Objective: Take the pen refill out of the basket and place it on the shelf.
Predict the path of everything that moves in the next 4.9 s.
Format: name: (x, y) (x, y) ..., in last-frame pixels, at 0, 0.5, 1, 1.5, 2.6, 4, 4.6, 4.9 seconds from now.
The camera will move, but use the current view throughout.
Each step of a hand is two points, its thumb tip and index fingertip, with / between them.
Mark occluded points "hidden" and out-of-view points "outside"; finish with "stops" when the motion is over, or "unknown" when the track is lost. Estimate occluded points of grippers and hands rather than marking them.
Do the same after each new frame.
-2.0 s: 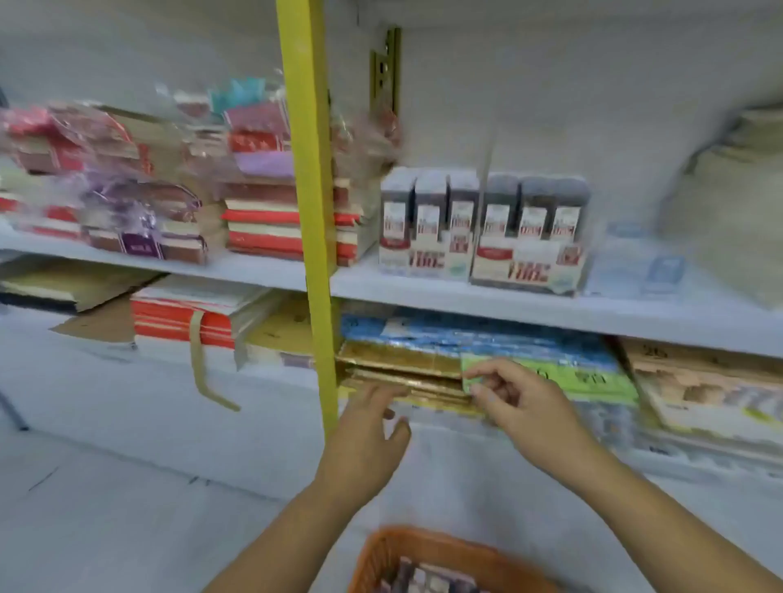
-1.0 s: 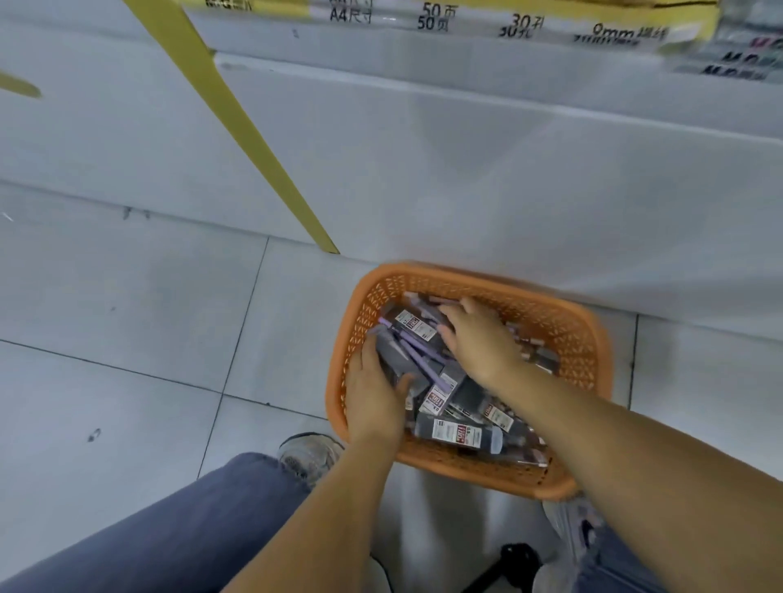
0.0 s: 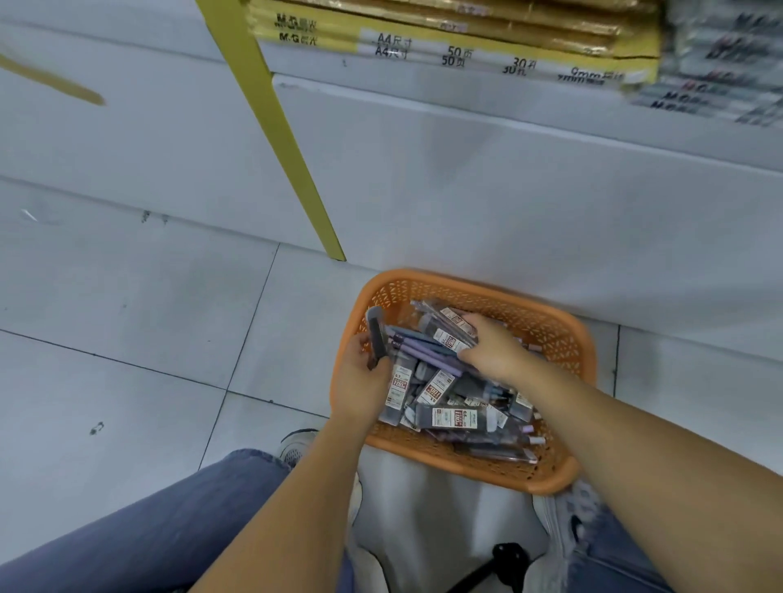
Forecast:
pencil lead refill case: (448, 328) (504, 274) hidden hidden hidden hidden hidden hidden
pencil lead refill case: (377, 336) (430, 307) hidden hidden hidden hidden hidden hidden
left hand: (393, 359)/(387, 339) (500, 298)/(488, 307) unknown
right hand: (459, 355)/(456, 322) (476, 317)/(478, 289) unknown

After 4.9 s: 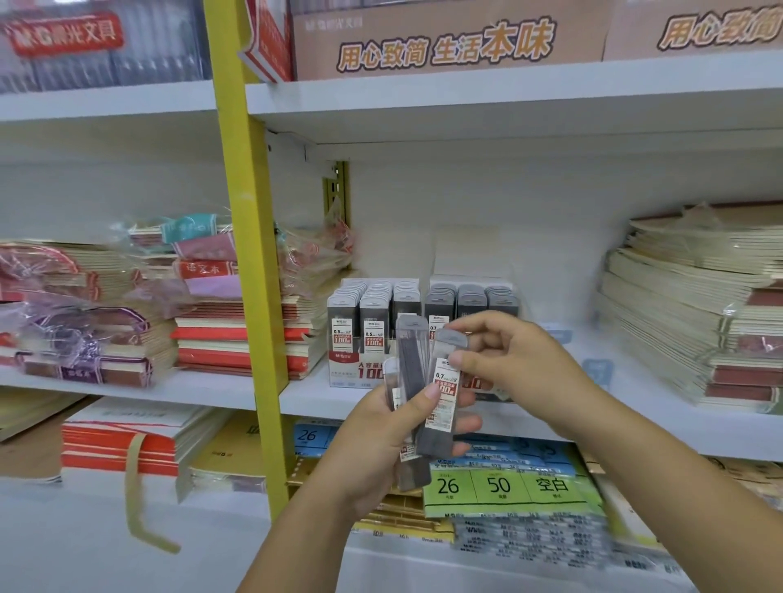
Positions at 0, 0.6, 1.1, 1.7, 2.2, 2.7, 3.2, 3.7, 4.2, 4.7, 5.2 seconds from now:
pencil lead refill case: (443, 391) (439, 329) hidden hidden hidden hidden hidden hidden hidden hidden hidden
pencil lead refill case: (412, 367) (376, 364) (410, 368) (416, 367) (464, 286) (438, 329) stops
pencil lead refill case: (404, 428) (369, 421) (380, 412) (357, 394) (375, 402) (371, 392) (417, 394) (406, 303) (406, 321) hidden hidden
left hand: (439, 383)/(455, 372) (392, 385)/(403, 368) (409, 378)/(413, 376) (413, 397)/(397, 364) (383, 369)/(388, 369) (380, 380)/(389, 377) (427, 390)/(435, 373) (364, 381)/(334, 329) (357, 379)/(334, 329) outside outside
right hand: (445, 351)/(440, 325) (441, 306)/(443, 285) (408, 330)/(395, 303) (445, 342)/(430, 321) (484, 272)/(499, 243) (444, 312)/(439, 284) (415, 367)/(402, 332) (408, 288)/(402, 270) (402, 300)/(400, 278) outside outside

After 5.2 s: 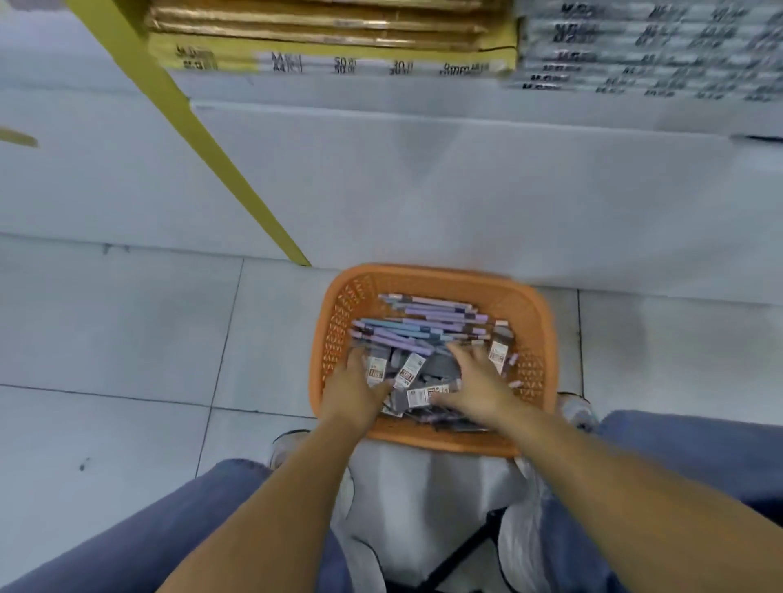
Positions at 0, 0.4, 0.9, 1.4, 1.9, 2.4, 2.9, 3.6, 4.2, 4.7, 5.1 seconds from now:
pencil lead refill case: (426, 396) (432, 382) (424, 403) (467, 361) (453, 182) hidden hidden hidden hidden hidden hidden
pencil lead refill case: (377, 367) (375, 362) (390, 366) (374, 366) (404, 297) hidden hidden hidden hidden hidden hidden
left hand: (391, 381)/(364, 346) (395, 377)/(369, 343) (411, 390)/(386, 358) (385, 379)/(382, 362) (462, 248)/(455, 220) unknown
right hand: (427, 398)/(446, 343) (435, 384)/(453, 373) (422, 406)/(437, 378) (468, 367)/(465, 343) (468, 212)/(443, 193) unknown

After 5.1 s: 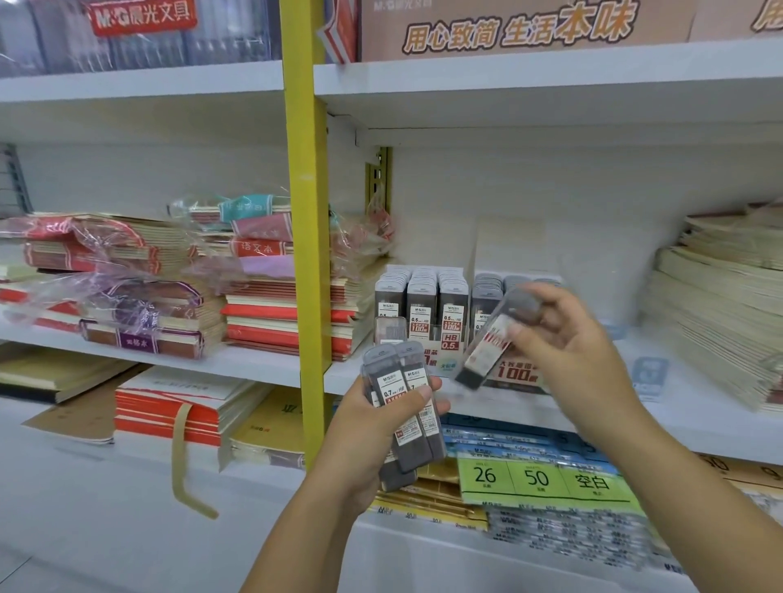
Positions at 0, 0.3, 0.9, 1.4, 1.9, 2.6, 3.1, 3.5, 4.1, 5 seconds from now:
pencil lead refill case: (495, 340) (508, 279) (487, 322) (487, 322) (487, 322) (487, 322) (487, 322) (487, 322) hidden hidden
pencil lead refill case: (422, 401) (437, 393) (453, 412) (479, 412) (519, 319) (526, 327) hidden hidden hidden hidden
pencil lead refill case: (399, 410) (414, 402) (425, 417) (419, 431) (437, 409) (475, 431) (546, 289) (520, 324) (524, 326) hidden
pencil lead refill case: hidden hidden hidden hidden hidden hidden (454, 389) (448, 386) (505, 385) (489, 302)
pencil lead refill case: hidden hidden hidden hidden hidden hidden hidden (446, 445) (440, 450) (396, 418)
pencil lead refill case: (391, 430) (406, 423) (415, 442) (416, 453) (432, 433) (454, 449) (441, 450) (439, 439) (433, 443) (389, 414)
left hand: (428, 389)/(421, 369) (444, 382)/(433, 361) (462, 405)/(454, 377) (459, 419)/(447, 384) (470, 395)/(457, 380) (514, 432)/(491, 390) (467, 383)/(472, 393) (467, 394)/(470, 380) (468, 403)/(462, 380) (399, 361)/(407, 364)
right hand: (508, 324)/(513, 290) (519, 263)/(513, 229) (452, 371)/(443, 337) (494, 369)/(496, 355) (519, 298)/(523, 277) (477, 385)/(484, 384) (558, 266)/(566, 252) (532, 309)/(535, 278) (532, 373)/(539, 349) (495, 295)/(514, 266)

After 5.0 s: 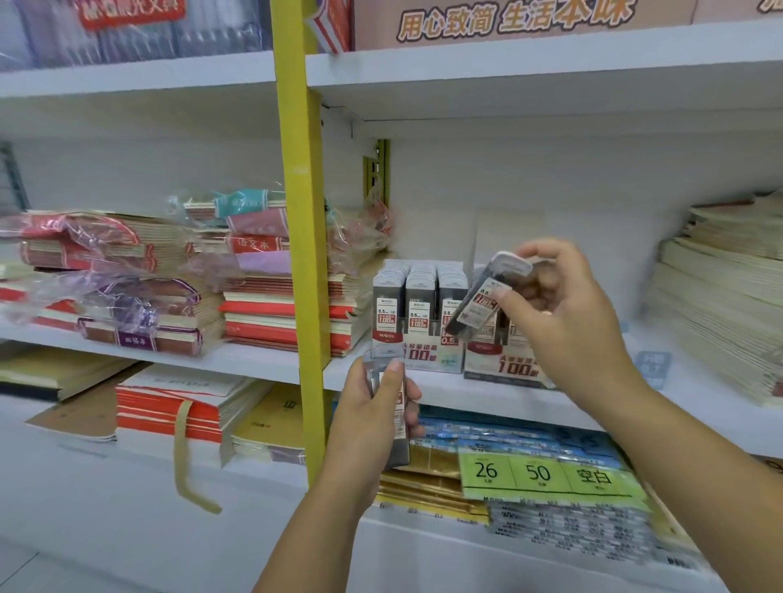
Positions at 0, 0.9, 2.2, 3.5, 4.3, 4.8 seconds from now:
pencil lead refill case: (486, 296) (481, 315) stops
pencil lead refill case: (394, 413) (438, 426) (530, 293) (517, 317) stops
pencil lead refill case: (387, 410) (416, 422) (449, 406) (554, 318) hidden hidden
left hand: (397, 356)/(405, 360) (454, 402)/(454, 381) (459, 393)/(467, 376) (500, 384)/(485, 323) outside outside
right hand: (492, 289)/(511, 259) (447, 386)/(443, 347) (542, 269)/(546, 244) (560, 298)/(554, 278) outside outside

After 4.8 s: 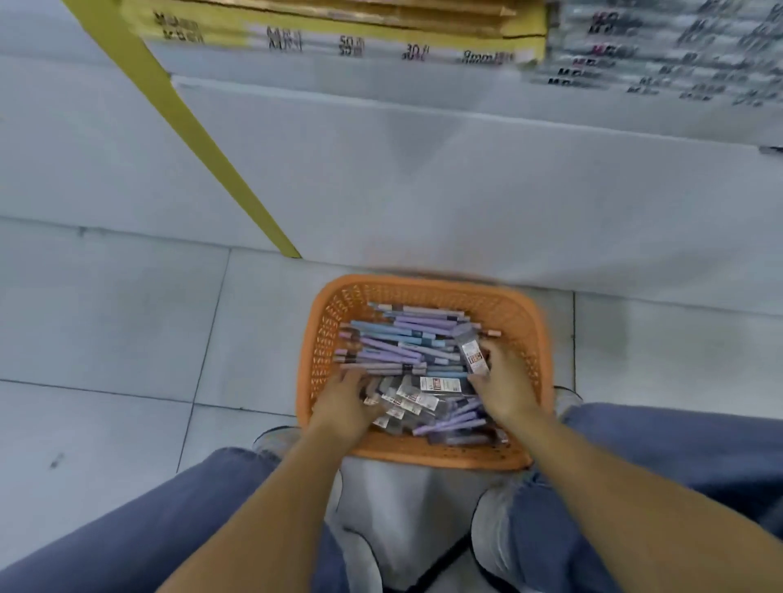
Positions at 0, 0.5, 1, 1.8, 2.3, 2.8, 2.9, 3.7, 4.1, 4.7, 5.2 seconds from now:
pencil lead refill case: (472, 352) (426, 387) (417, 376) (619, 272) hidden hidden hidden hidden hidden hidden hidden
bunch of lead refill cases: (398, 403) (399, 414) (395, 383) (460, 333) hidden hidden hidden hidden hidden hidden hidden
left hand: (384, 405)/(366, 374) (391, 410)/(374, 384) (387, 381)/(379, 354) (489, 237)/(475, 183) unknown
right hand: (472, 375)/(467, 350) (420, 411)/(432, 374) (405, 402)/(407, 375) (517, 279)/(524, 220) unknown

